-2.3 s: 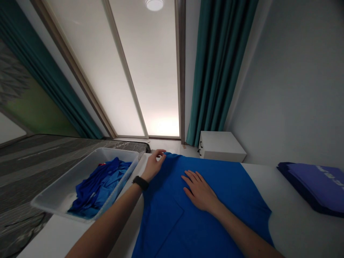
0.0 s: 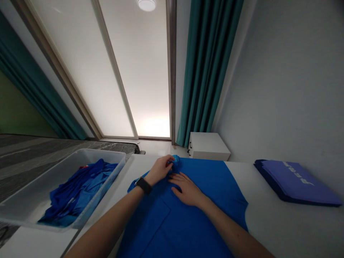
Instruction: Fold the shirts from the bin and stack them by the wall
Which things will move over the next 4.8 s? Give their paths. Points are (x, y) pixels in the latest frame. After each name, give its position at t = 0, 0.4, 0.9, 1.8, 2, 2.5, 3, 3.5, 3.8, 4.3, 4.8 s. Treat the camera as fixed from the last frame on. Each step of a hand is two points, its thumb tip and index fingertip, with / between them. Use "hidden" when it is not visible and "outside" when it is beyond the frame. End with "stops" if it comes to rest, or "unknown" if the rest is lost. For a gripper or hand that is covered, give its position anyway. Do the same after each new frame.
blue T-shirt: (184, 212) (186, 213) (188, 207) (188, 204) (189, 203) (188, 203) (188, 204) (187, 205) (186, 201) stops
left hand: (172, 164)/(175, 161) (171, 171)/(174, 169) (173, 171)/(175, 170) (172, 169)/(174, 170) (173, 169)/(174, 170) (172, 170)/(175, 170) (172, 170)/(174, 170) (160, 156)/(162, 153) (148, 135)/(151, 134) (145, 129)/(146, 126) (146, 135)/(145, 134)
right hand: (172, 189)/(166, 181) (176, 182)/(169, 180) (195, 162)/(190, 156) (223, 149)/(215, 153) (223, 151)/(214, 154) (210, 170)/(209, 173) (208, 165)/(210, 166) (222, 155)/(221, 156) (227, 140)/(226, 140) (227, 134)/(227, 134) (228, 149)/(227, 147)

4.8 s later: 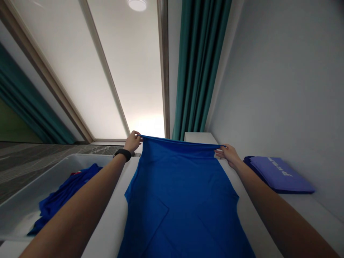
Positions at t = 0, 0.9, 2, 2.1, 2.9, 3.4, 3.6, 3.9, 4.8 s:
blue T-shirt: (182, 199) (183, 206) (180, 206) (181, 205) (181, 207) (179, 208) (176, 215) (172, 215) (194, 190)
left hand: (141, 137)/(140, 136) (139, 169)/(138, 173) unknown
right hand: (220, 147)/(219, 146) (223, 169)/(223, 171) (227, 177)/(223, 173) (227, 176)/(223, 173) (227, 177)/(224, 173) (154, 179)/(152, 178) (137, 179)/(140, 175) (141, 173)/(141, 175) (154, 153)/(155, 155)

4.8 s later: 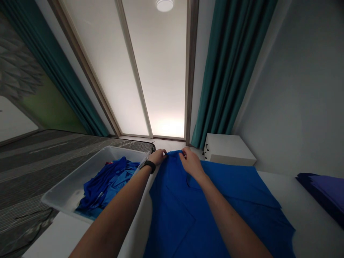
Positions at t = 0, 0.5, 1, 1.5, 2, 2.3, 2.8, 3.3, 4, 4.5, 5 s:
right hand: (180, 153)/(180, 155) (168, 164)/(169, 165) (162, 180)/(161, 180) (165, 174)/(165, 176) (161, 179)/(160, 181) (164, 175)/(163, 181) (162, 180)/(161, 187) (159, 182)/(156, 180) (173, 165)/(172, 160) (165, 171)/(163, 171) (164, 178)/(156, 178)

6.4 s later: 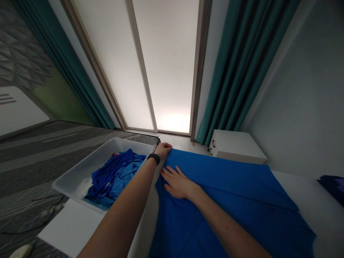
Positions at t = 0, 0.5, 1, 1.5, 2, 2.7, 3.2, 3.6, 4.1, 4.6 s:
blue T-shirt: (226, 201) (233, 201) (233, 201) (232, 202) stops
left hand: (171, 149)/(172, 148) (167, 147)/(169, 144) (167, 155)/(169, 153) (165, 164)/(166, 163) (156, 178)/(160, 173) (156, 181)/(155, 184) (158, 181)/(161, 183) (157, 182)/(159, 183) (160, 189)/(164, 188) (157, 184)/(156, 187)
right hand: (164, 186)/(160, 172) (176, 169)/(172, 161) (175, 171)/(177, 158) (175, 170)/(177, 159) unknown

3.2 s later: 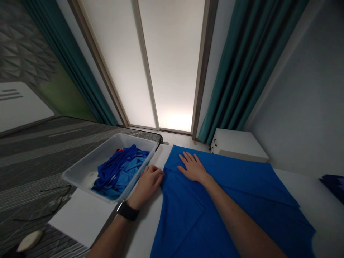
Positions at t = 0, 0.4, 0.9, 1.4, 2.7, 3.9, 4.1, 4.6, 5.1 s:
blue T-shirt: (235, 198) (234, 198) (234, 199) (235, 198) (224, 215) (215, 189) (233, 207) (232, 203) (231, 202)
left hand: (162, 175)/(164, 177) (161, 176)/(162, 177) (164, 183)/(167, 182) (160, 178)/(159, 181) (202, 193)/(206, 186) (280, 183)/(282, 184) (275, 162)/(279, 164) (268, 161)/(267, 164) (268, 163)/(268, 163)
right hand: (178, 166)/(180, 155) (178, 166)/(180, 155) (178, 166)/(180, 155) (177, 165)/(180, 155) (249, 199)/(242, 182) (290, 196)/(289, 200) (291, 196)/(291, 201) (293, 196)/(292, 201) (297, 197)/(296, 204)

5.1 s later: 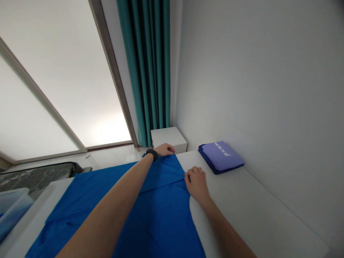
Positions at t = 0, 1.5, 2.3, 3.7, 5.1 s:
blue T-shirt: (141, 212) (127, 233) (127, 233) (127, 233) (137, 218)
left hand: (173, 154)/(174, 153) (164, 179)/(167, 166) (98, 202)/(101, 187) (96, 203)/(100, 189) (76, 177)/(80, 178)
right hand: (187, 173)/(187, 179) (182, 177)/(177, 168) (179, 180)/(176, 173) (179, 172)/(175, 167) (175, 155)/(175, 155)

